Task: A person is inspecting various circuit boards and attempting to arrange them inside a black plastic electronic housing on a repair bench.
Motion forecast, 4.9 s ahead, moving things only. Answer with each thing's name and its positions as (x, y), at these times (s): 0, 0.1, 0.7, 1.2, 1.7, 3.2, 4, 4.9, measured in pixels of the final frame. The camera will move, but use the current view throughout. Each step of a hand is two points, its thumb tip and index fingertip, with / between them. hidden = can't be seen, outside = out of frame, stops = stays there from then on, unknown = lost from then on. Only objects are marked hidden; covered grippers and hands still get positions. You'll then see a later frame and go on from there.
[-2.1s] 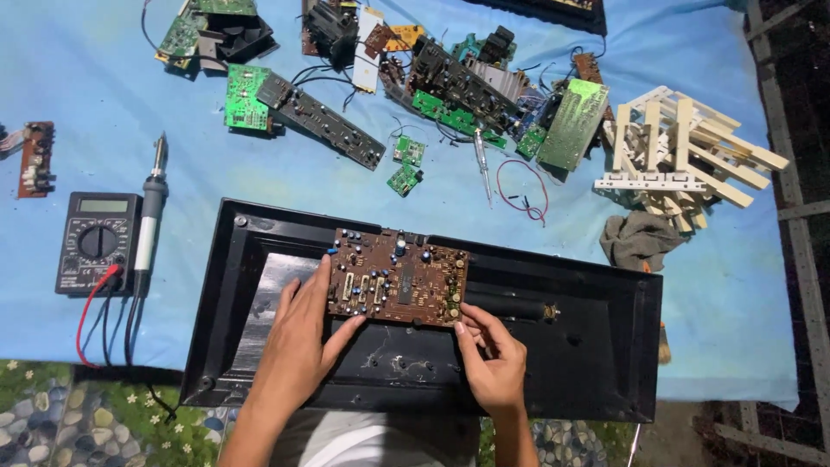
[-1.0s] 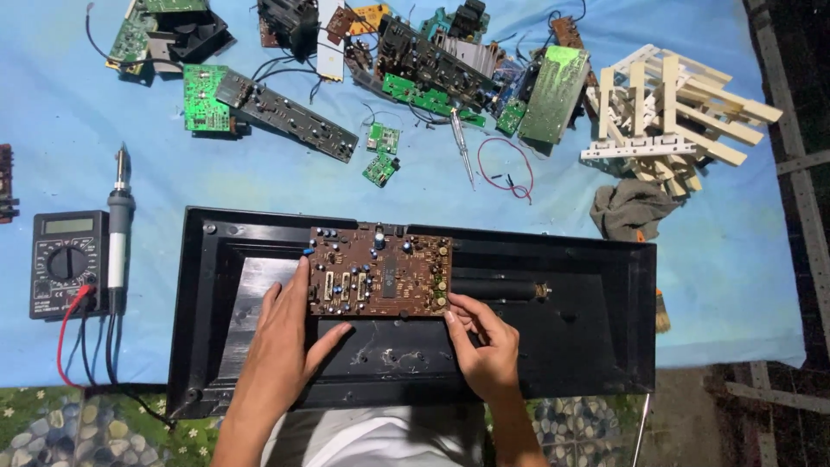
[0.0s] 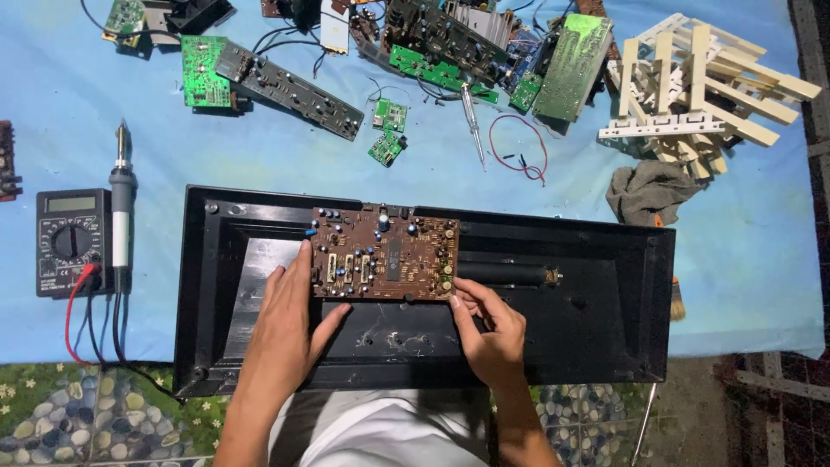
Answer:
large brown circuit board: (384, 256) (386, 255) (387, 255) (387, 254) (386, 255) (371, 238) stops
left hand: (346, 310)/(307, 246) (348, 310)/(310, 244) (343, 303)/(308, 246) (343, 305)/(308, 246) (351, 317)/(307, 247) (171, 297)/(179, 275) (181, 288)/(189, 272) (190, 298)/(204, 285)
right hand: (453, 301)/(455, 281) (455, 300)/(457, 281) (455, 301)/(456, 282) (456, 302)/(458, 283) (454, 303)/(458, 282) (569, 287)/(568, 272) (579, 278)/(577, 265) (486, 141)/(496, 129)

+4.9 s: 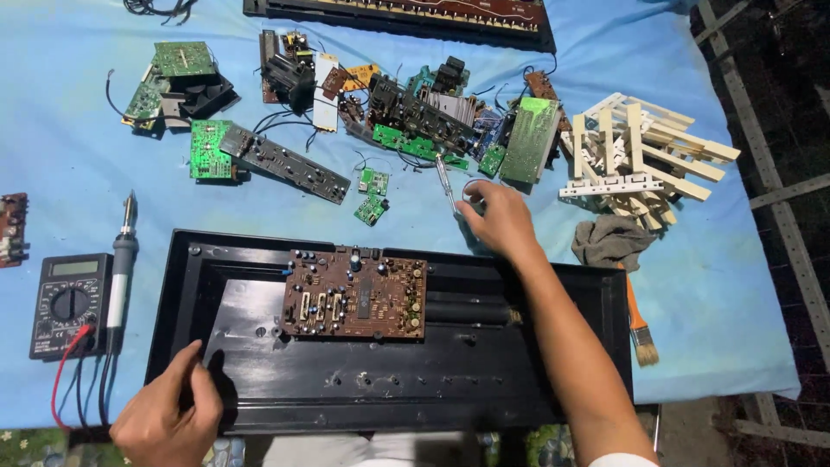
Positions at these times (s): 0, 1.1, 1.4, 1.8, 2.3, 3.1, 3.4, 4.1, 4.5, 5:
long gray-green circuit board: (285, 163) (285, 163) (285, 163) (285, 163) (291, 169) (314, 237) (354, 379) (362, 358) (350, 359) (349, 357)
clear tester screwdriver: (446, 183) (439, 188) (436, 199) (431, 213) stops
right hand: (458, 205)/(466, 195) (462, 200)/(462, 199) (417, 202)/(416, 188) (365, 213)/(362, 194) (344, 201)/(346, 181) (367, 269)/(362, 230) (405, 403)/(395, 356) (404, 387)/(409, 355) (395, 383)/(396, 361) (393, 383)/(393, 359)

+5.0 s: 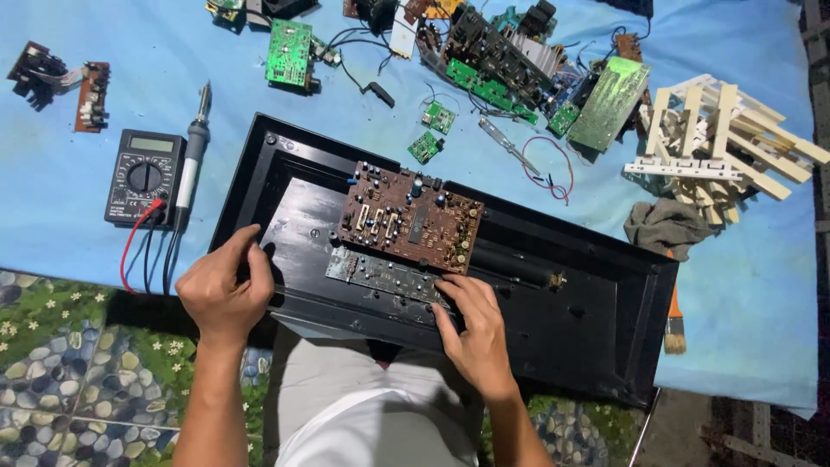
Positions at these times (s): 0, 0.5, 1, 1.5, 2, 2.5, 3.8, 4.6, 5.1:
gray-green circuit board with knobs: (501, 56) (501, 56) (501, 56) (501, 56) (501, 56) (501, 56) (479, 88) (531, 81) (562, 284)
small green board with black parts: (425, 147) (425, 147) (425, 147) (425, 147) (429, 130) (424, 131) stops
right hand: (434, 304)/(438, 282) (437, 305)/(442, 280) (492, 232)/(497, 206) (407, 130)/(414, 101) (424, 140)/(423, 100) (417, 134)/(422, 103) (484, 91)/(491, 74) (554, 101)/(551, 82) (595, 278)/(584, 268)

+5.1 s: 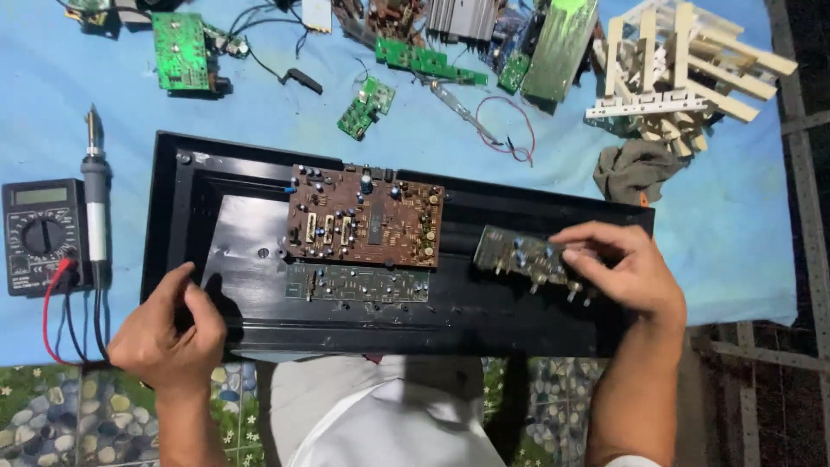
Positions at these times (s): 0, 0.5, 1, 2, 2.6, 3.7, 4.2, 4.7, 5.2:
gray-green circuit board with knobs: (534, 263) (507, 301) (505, 299) (500, 298) (497, 294) stops
left hand: (179, 285)/(190, 269) (181, 289)/(193, 271) (183, 289)/(192, 269) (180, 289)/(191, 269) (179, 289)/(189, 269) (266, 303)/(271, 290) (285, 309)/(282, 286) (280, 311)/(289, 300) (278, 312)/(286, 301)
right hand: (567, 254)/(554, 245) (524, 293)/(511, 283) (516, 295)/(513, 283) (511, 288)/(507, 283) (507, 285)/(504, 280) (529, 321)/(554, 295) (528, 312)/(549, 292) (526, 314)/(548, 290) (525, 320)/(546, 291)

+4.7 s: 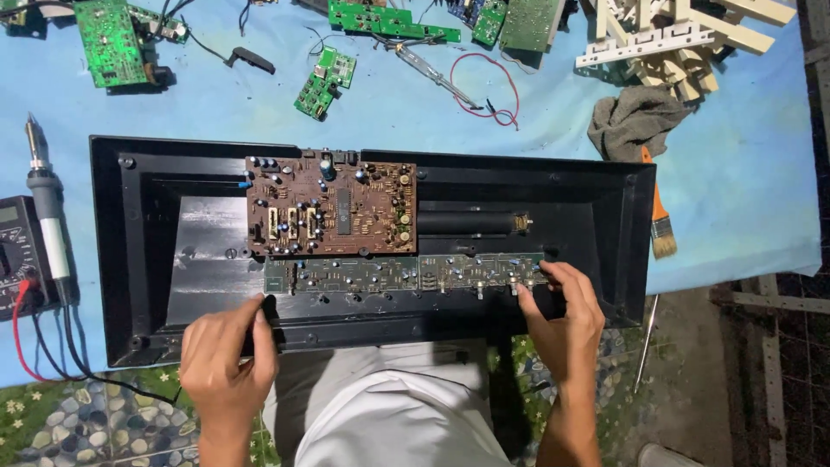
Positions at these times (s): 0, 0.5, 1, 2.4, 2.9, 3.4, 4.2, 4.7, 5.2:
green and yellow power board: (110, 44) (110, 44) (110, 44) (110, 44) (110, 44) (110, 44) (136, 48) (305, 42) (332, 53)
left hand: (254, 312)/(263, 300) (252, 313)/(259, 302) (257, 313)/(260, 291) (254, 327)/(259, 320) (185, 334)/(192, 333) (177, 350)/(189, 336) (177, 349)/(188, 336) (180, 347)/(194, 330) (186, 337)/(200, 320)
right hand: (520, 290)/(541, 263) (519, 295)/(540, 264) (406, 328)/(417, 281) (414, 330)/(415, 287) (422, 233)/(411, 178) (195, 98)/(176, 55) (150, 37)/(147, 26) (293, 36)/(284, 12) (434, 55)/(429, 42)

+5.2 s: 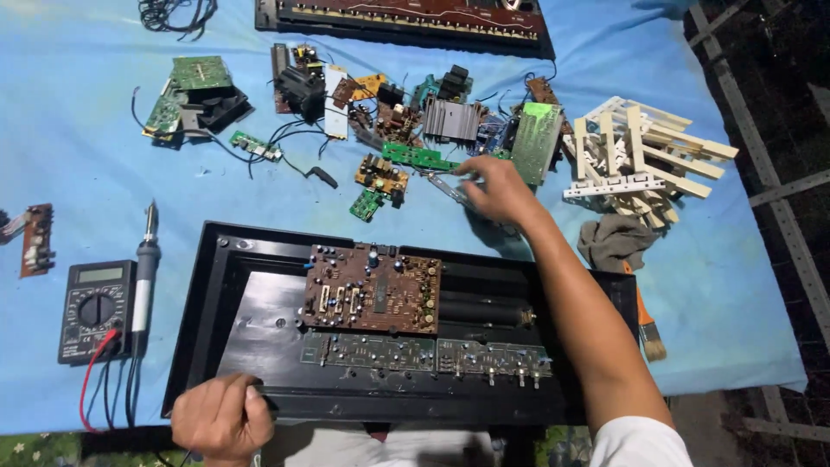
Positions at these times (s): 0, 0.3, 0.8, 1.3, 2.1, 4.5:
rectangular board with green and brown sides: (534, 143) (533, 144) (534, 147) (586, 265) (586, 346) (579, 355)
left hand: (248, 388)/(255, 377) (248, 384)/(253, 375) (249, 383)/(253, 373) (252, 384)/(254, 373) (242, 384)/(244, 372) (242, 362)/(251, 365)
right hand: (461, 184)/(457, 175) (532, 163)/(567, 144) (551, 167)/(555, 164) (604, 292)/(611, 294) (584, 392)/(587, 376) (627, 373)/(641, 365)

